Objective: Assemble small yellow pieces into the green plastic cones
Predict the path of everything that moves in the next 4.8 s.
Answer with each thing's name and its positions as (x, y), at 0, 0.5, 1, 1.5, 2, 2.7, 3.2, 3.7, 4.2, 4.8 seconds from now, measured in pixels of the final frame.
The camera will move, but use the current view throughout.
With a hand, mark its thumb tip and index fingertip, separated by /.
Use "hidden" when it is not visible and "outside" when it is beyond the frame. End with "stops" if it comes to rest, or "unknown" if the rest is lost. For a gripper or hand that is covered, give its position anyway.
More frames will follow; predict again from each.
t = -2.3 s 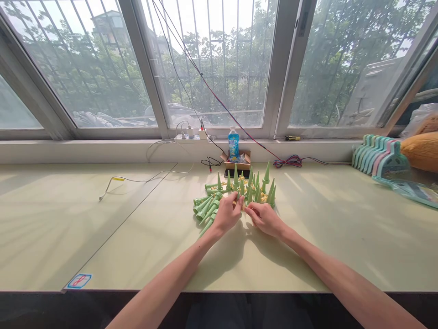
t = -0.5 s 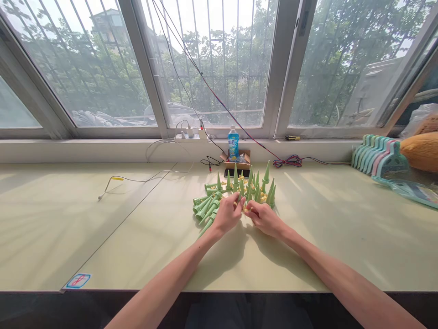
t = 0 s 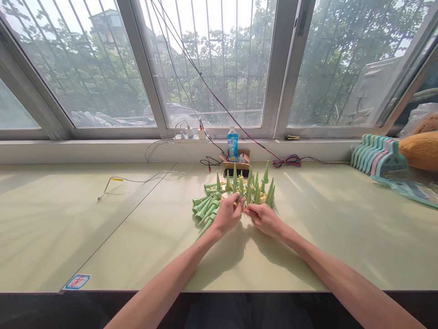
left hand: (245, 200)/(235, 208) (245, 199)/(235, 208) (245, 201)/(236, 208) (246, 202)/(236, 209) (246, 202)/(238, 211) (243, 195)/(243, 204) (246, 203)/(244, 204) (242, 208)/(244, 209) stops
right hand: (248, 211)/(257, 218) (246, 212)/(250, 216) (248, 211)/(256, 217) (249, 211)/(257, 217) (248, 211)/(256, 218) (245, 210)/(254, 219) (244, 214)/(253, 222) (246, 216)/(254, 225) (247, 215)/(253, 224) (243, 223)/(253, 229)

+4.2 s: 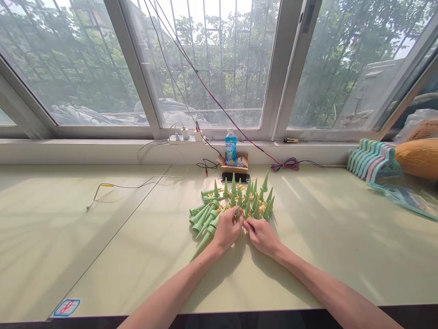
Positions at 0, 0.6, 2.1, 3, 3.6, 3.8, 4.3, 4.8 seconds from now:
left hand: (242, 216)/(243, 218) (246, 214)/(242, 220) (224, 211)/(222, 219) (224, 177)/(230, 175) (220, 158)/(217, 160) (225, 145)/(224, 146) (209, 171)/(201, 182) (223, 212)/(216, 219)
right hand: (246, 224)/(253, 234) (242, 233)/(252, 239) (241, 234)/(245, 242) (239, 239)/(244, 245) (240, 238)/(244, 245) (241, 236)/(244, 243) (240, 235)/(244, 242) (234, 235)/(240, 243)

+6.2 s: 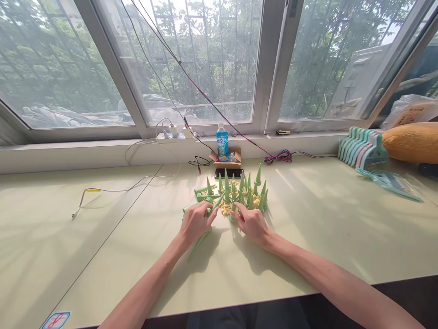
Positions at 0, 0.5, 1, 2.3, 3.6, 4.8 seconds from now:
green plastic cone: (233, 213) (240, 209) (254, 179) (252, 187) hidden hidden
green plastic cone: (216, 207) (219, 213) (227, 224) (224, 219) (224, 219) (216, 201)
left hand: (216, 208)/(212, 212) (222, 217)/(218, 222) (228, 227)/(223, 233) (226, 222)/(221, 229) (226, 221)/(219, 229) (220, 202)/(213, 212)
right hand: (233, 212)/(232, 203) (244, 207)/(245, 209) (252, 174)/(255, 178) (252, 182)/(256, 188) (242, 219)/(240, 219) (234, 222)/(227, 218)

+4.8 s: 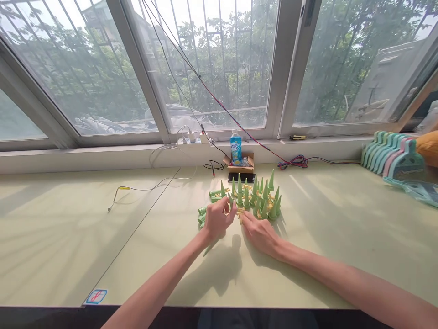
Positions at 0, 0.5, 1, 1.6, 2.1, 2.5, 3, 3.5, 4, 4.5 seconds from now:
green plastic cone: (231, 202) (234, 206) (235, 208) (237, 211) (227, 230) (232, 218) (236, 216) (234, 212) (237, 214) (238, 215)
left hand: (234, 204)/(228, 212) (237, 209)/(230, 218) (238, 211)/(231, 219) (240, 214)/(232, 222) (229, 224)/(219, 233) (234, 213)/(226, 222) (237, 212)/(232, 219) (233, 208)/(233, 213) (237, 211)/(240, 209) (240, 212)/(236, 217)
right hand: (247, 224)/(241, 219) (244, 224)/(243, 227) (248, 222)/(246, 226) (247, 219)/(245, 223) (247, 219)/(243, 221) (247, 221)/(242, 219) (252, 223)/(247, 226) (252, 219)/(243, 216) (253, 214)/(246, 209) (249, 215)/(244, 212)

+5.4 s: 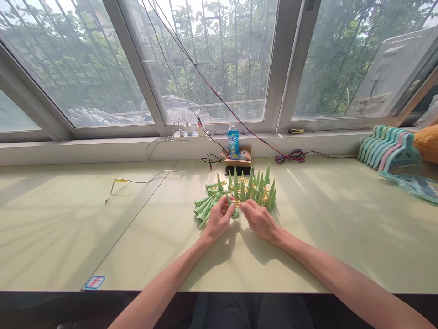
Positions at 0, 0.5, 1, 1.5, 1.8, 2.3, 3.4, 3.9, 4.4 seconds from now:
small yellow piece: (239, 204) (238, 207) (240, 208) (240, 209) (240, 208) (238, 214) stops
left hand: (235, 205)/(236, 201) (236, 205)/(236, 202) (237, 206)/(237, 203) (237, 211)/(238, 208) (236, 210)/(237, 209) (236, 208)/(235, 208) (236, 209)/(236, 208) (236, 211)/(236, 214) unknown
right hand: (244, 209)/(238, 207) (244, 211)/(238, 211) (245, 211)/(242, 216) (244, 212)/(243, 217) (244, 211)/(242, 217) (240, 215)/(239, 214) (240, 217)/(242, 218) (241, 217)/(245, 222) (242, 214)/(246, 220)

